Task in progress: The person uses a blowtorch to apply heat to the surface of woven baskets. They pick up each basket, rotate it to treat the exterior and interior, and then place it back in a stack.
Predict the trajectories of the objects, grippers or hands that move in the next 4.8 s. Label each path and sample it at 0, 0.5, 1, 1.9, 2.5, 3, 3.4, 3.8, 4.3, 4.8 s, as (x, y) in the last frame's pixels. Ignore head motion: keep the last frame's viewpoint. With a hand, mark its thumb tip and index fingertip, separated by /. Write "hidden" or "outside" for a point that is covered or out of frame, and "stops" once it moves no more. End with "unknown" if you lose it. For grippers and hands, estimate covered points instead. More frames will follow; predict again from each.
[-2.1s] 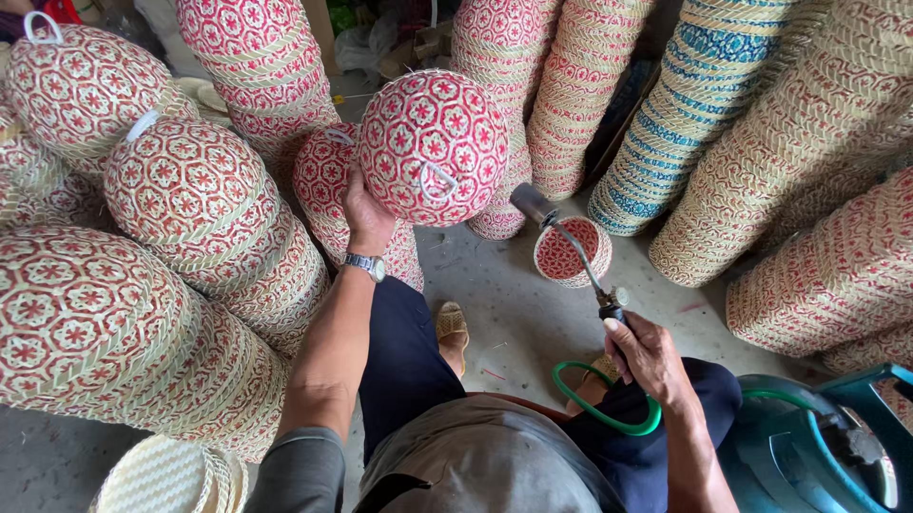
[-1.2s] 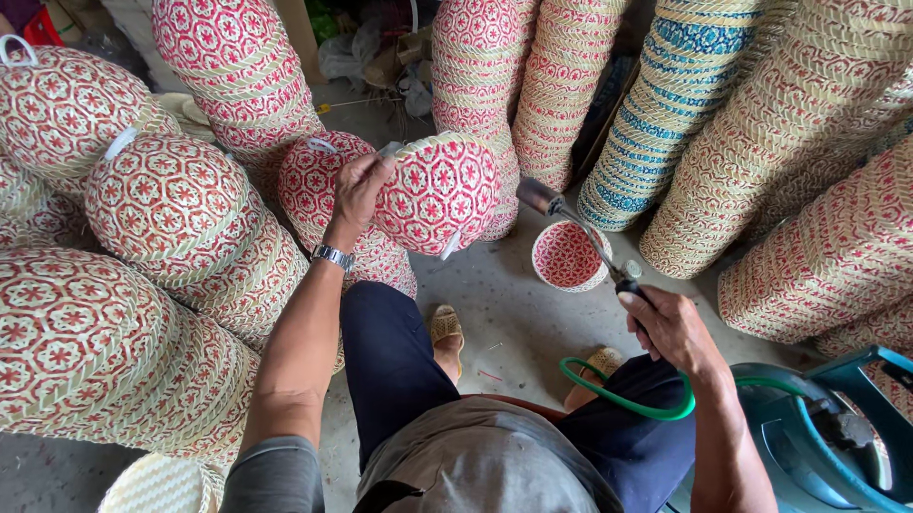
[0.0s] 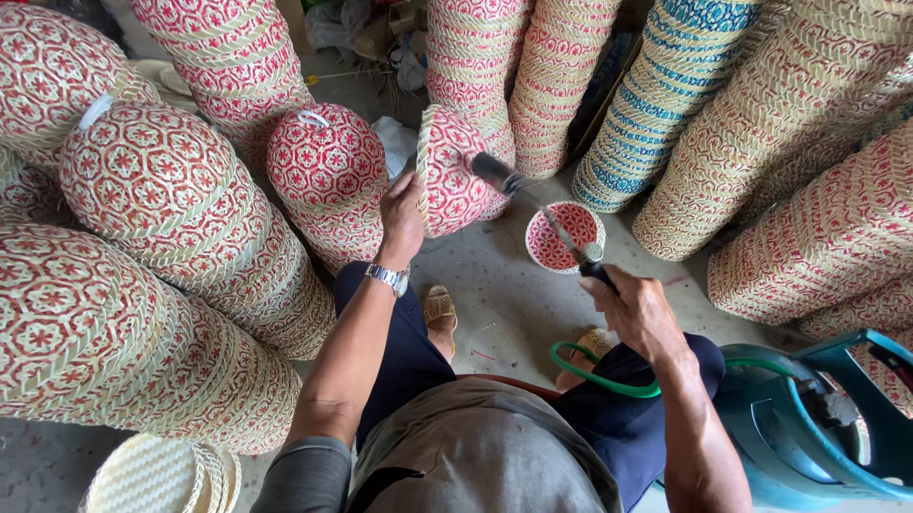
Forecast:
gas blowtorch with green hose: (552, 222) (539, 269) (582, 227) (580, 219) (591, 184) (592, 173) (612, 179) (569, 203) (521, 236) (517, 242)
red-patterned woven dome basket: (452, 170) (430, 169) (435, 156) (423, 152) (447, 163) (498, 210) (527, 252) (511, 296) (478, 231) (477, 210)
left hand: (417, 180)/(428, 176) (378, 177)/(390, 165) (363, 163)/(368, 158) (431, 193)/(435, 178) (444, 239)/(454, 231) (499, 293)/(507, 277) (509, 281)/(493, 236) (458, 267)/(447, 277) (432, 255)/(429, 233) (437, 252)/(430, 235)
right hand: (587, 284)/(593, 289) (580, 320)/(580, 315) (617, 293)/(618, 322) (617, 284)/(626, 311) (622, 245)/(628, 273) (562, 249)/(583, 260) (587, 253)/(605, 261) (576, 276)/(592, 273) (555, 302)/(563, 294) (541, 299)/(550, 300)

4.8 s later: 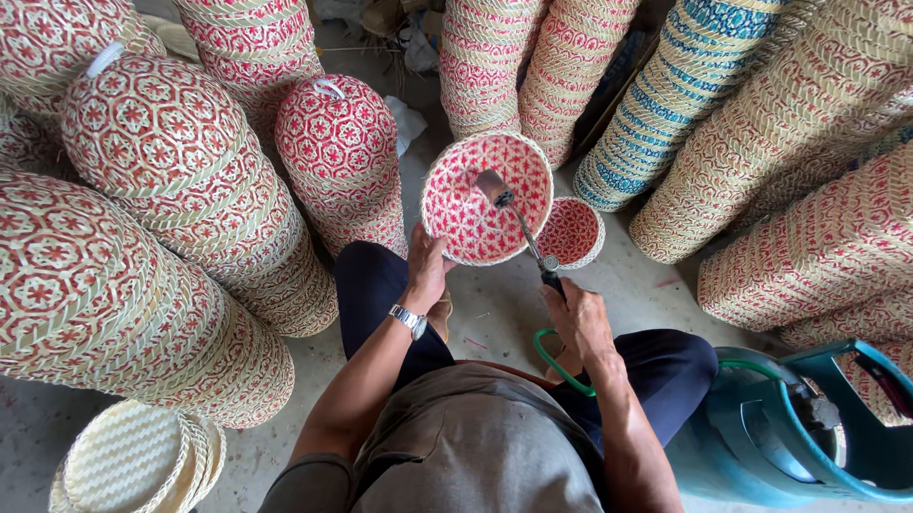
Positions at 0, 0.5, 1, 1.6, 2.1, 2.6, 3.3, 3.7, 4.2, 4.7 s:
gas blowtorch with green hose: (526, 234) (519, 255) (534, 236) (555, 230) (543, 226) (532, 225) (557, 225) (532, 260) (585, 233) (627, 228)
red-patterned woven dome basket: (486, 198) (438, 155) (434, 156) (438, 170) (479, 195) (488, 204) (470, 207) (479, 201) (481, 220) (535, 280)
left hand: (443, 238)/(437, 220) (412, 215)/(389, 193) (414, 219)/(396, 201) (414, 226)/(397, 210) (436, 228)/(434, 218) (440, 229)/(432, 211) (416, 207)/(418, 204) (427, 211)/(422, 190) (434, 247)/(436, 238) (486, 284)/(447, 248)
right hand: (547, 292)/(555, 294) (548, 342)/(549, 311) (554, 313)/(559, 314) (573, 299)/(580, 309) (572, 293)/(577, 288) (560, 292)/(564, 296) (585, 286)/(587, 309) (554, 307)/(564, 308) (590, 296)/(593, 319) (592, 291)/(608, 307)

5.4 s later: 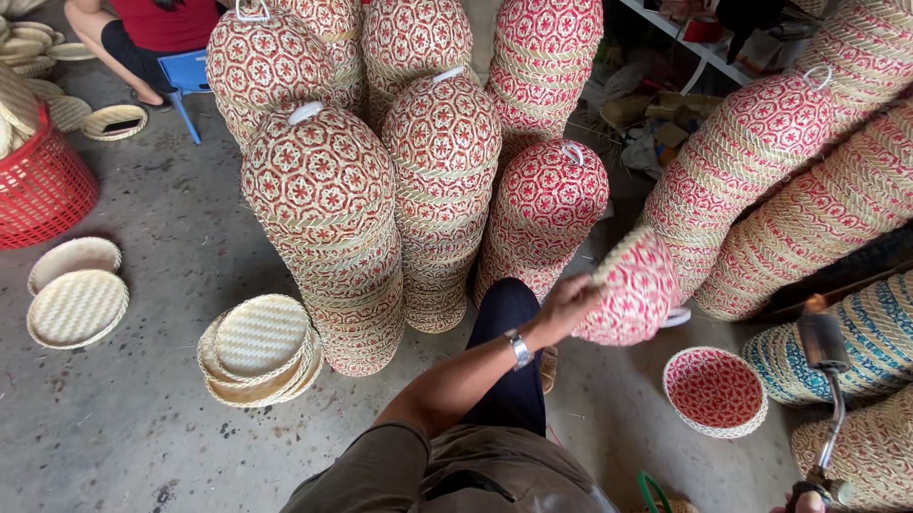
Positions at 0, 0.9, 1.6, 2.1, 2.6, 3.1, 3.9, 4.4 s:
gas blowtorch with green hose: (836, 413) (731, 354) (801, 406) (780, 392) (763, 390) (760, 383) (781, 389) (815, 430)
red-patterned woven dome basket: (628, 289) (594, 204) (548, 163) (555, 171) (556, 173) (562, 172) (563, 174) (552, 168)
left hand: (600, 289)/(604, 291) (535, 204)/(546, 194) (497, 163)/(510, 170) (541, 162)/(505, 149) (592, 158)/(567, 110) (591, 171)/(570, 120) (578, 201)/(584, 144) (573, 189)/(574, 134)
right hand: (802, 442)/(777, 460) (729, 436)/(713, 461) (784, 469)/(754, 490) (768, 457)/(742, 476) (752, 450)/(730, 467) (748, 444)/(724, 462) (761, 447)/(736, 466) (783, 491)/(757, 490)

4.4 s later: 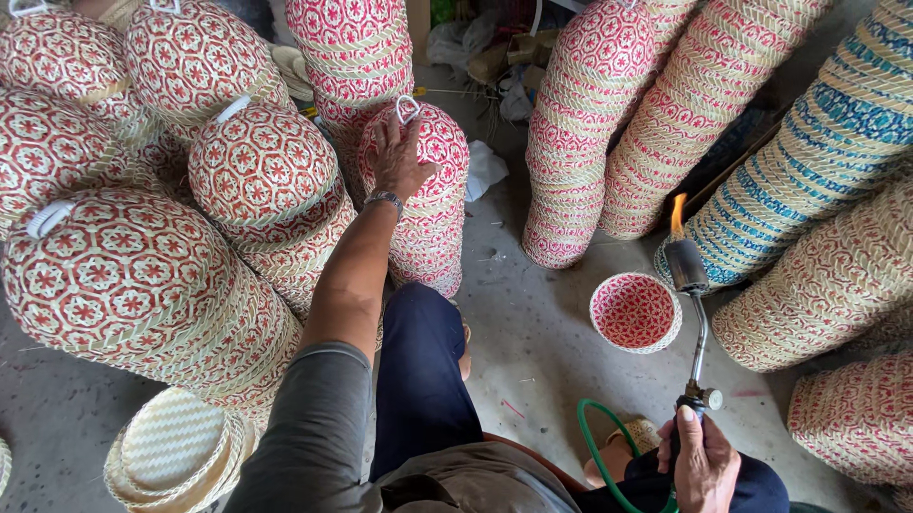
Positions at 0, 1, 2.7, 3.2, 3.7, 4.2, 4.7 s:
gas blowtorch with green hose: (702, 342) (707, 350) hidden hidden (667, 310) (713, 320) (744, 333)
red-patterned woven dome basket: (415, 154) (411, 151) (377, 107) (374, 98) (364, 99) stops
red-patterned woven dome basket: (635, 312) (635, 312) (635, 312) (635, 312) (635, 312) (635, 312) (615, 290)
stack of red-patterned woven baskets: (425, 232) (424, 227) (407, 182) (403, 174) (385, 174) stops
left hand: (438, 171)/(418, 115) (434, 167)/(414, 110) (405, 123)/(377, 71) (383, 122)/(367, 75) (483, 249)/(479, 227) (552, 346)/(553, 326) (639, 328)/(621, 308)

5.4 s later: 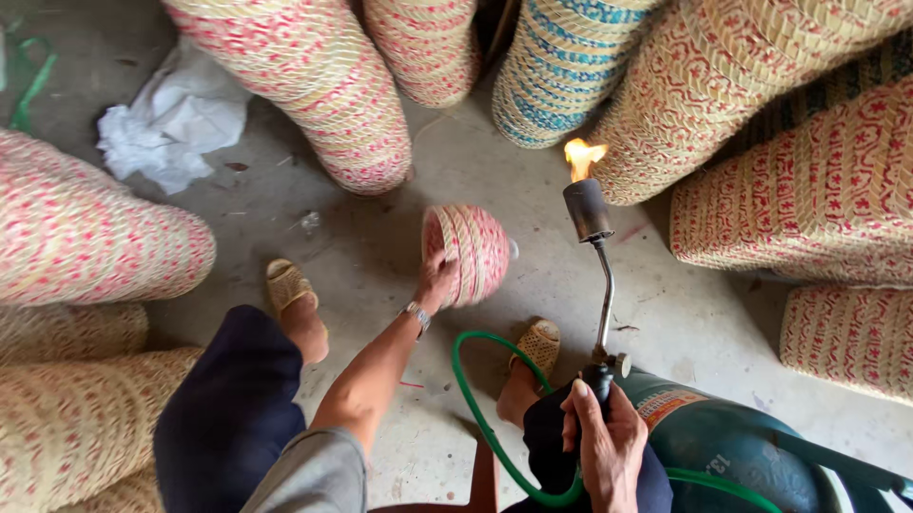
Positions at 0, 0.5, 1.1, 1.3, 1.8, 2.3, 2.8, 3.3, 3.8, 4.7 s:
gas blowtorch with green hose: (608, 292) (490, 301) (453, 275) (458, 266) (479, 277) (421, 349) (418, 370) (423, 375) (390, 409) (405, 360)
red-patterned woven dome basket: (456, 256) (339, 390) (301, 479) (285, 502) (125, 453) (111, 409) (94, 421) (101, 361) (100, 320) (99, 402)
red-patterned woven dome basket: hidden hidden (402, 379) (407, 369) (337, 415) stops
left hand: (455, 263)/(457, 257) (389, 357)/(393, 346) (396, 395)/(404, 384) (393, 400)/(399, 401) (207, 357)/(227, 347) (70, 302)/(83, 342) (18, 312)/(43, 347) (0, 310)/(49, 269) (81, 314)/(124, 265) (127, 320)/(164, 319)
right hand: (582, 383)/(572, 404) (480, 372)/(501, 384) (412, 358)/(467, 343) (433, 341)/(474, 335) (484, 347)/(492, 361) (482, 446)/(503, 443) (488, 476)/(514, 465) (489, 476)/(516, 482) (451, 493)/(471, 481) (460, 448)/(484, 442)

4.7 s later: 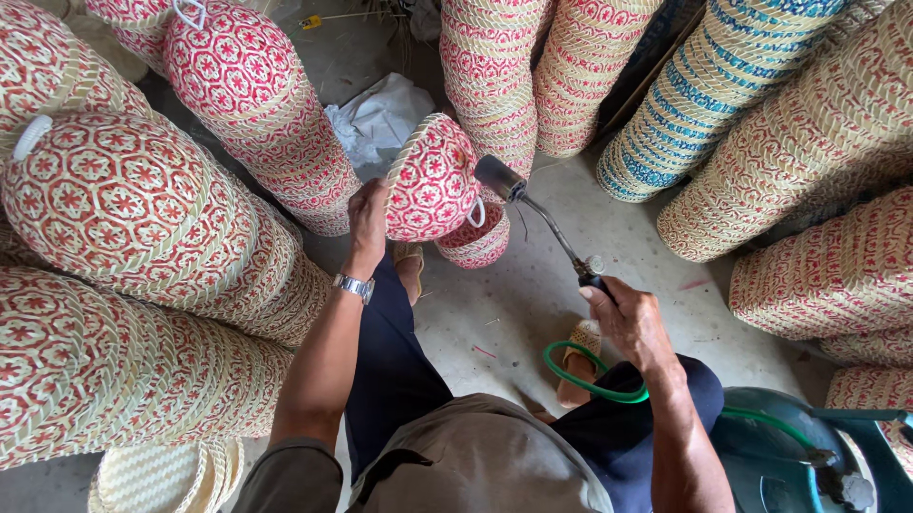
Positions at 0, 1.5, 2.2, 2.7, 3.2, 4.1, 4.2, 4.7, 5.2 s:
gas blowtorch with green hose: (556, 232) (538, 243) (574, 220) (576, 201) (547, 205) (601, 180) (597, 181) (582, 197) (500, 257)
red-patterned woven dome basket: (431, 178) (399, 155) (422, 164) (455, 192) (469, 202) (510, 253) (521, 268) (491, 260) (469, 203)
left hand: (381, 186)/(393, 195) (423, 210)/(427, 195) (431, 253)/(437, 234) (444, 268)/(449, 262) (455, 278)/(457, 272) (537, 316)/(531, 278) (506, 271)/(491, 234) (438, 255)/(433, 260) (427, 247)/(421, 227)
right hand: (584, 290)/(593, 301) (575, 298)/(590, 288) (605, 279)/(613, 287) (606, 258)/(615, 274) (574, 264)/(586, 265) (570, 253)/(591, 269) (576, 259)/(597, 270) (590, 262)/(596, 270) (530, 303)/(543, 302)

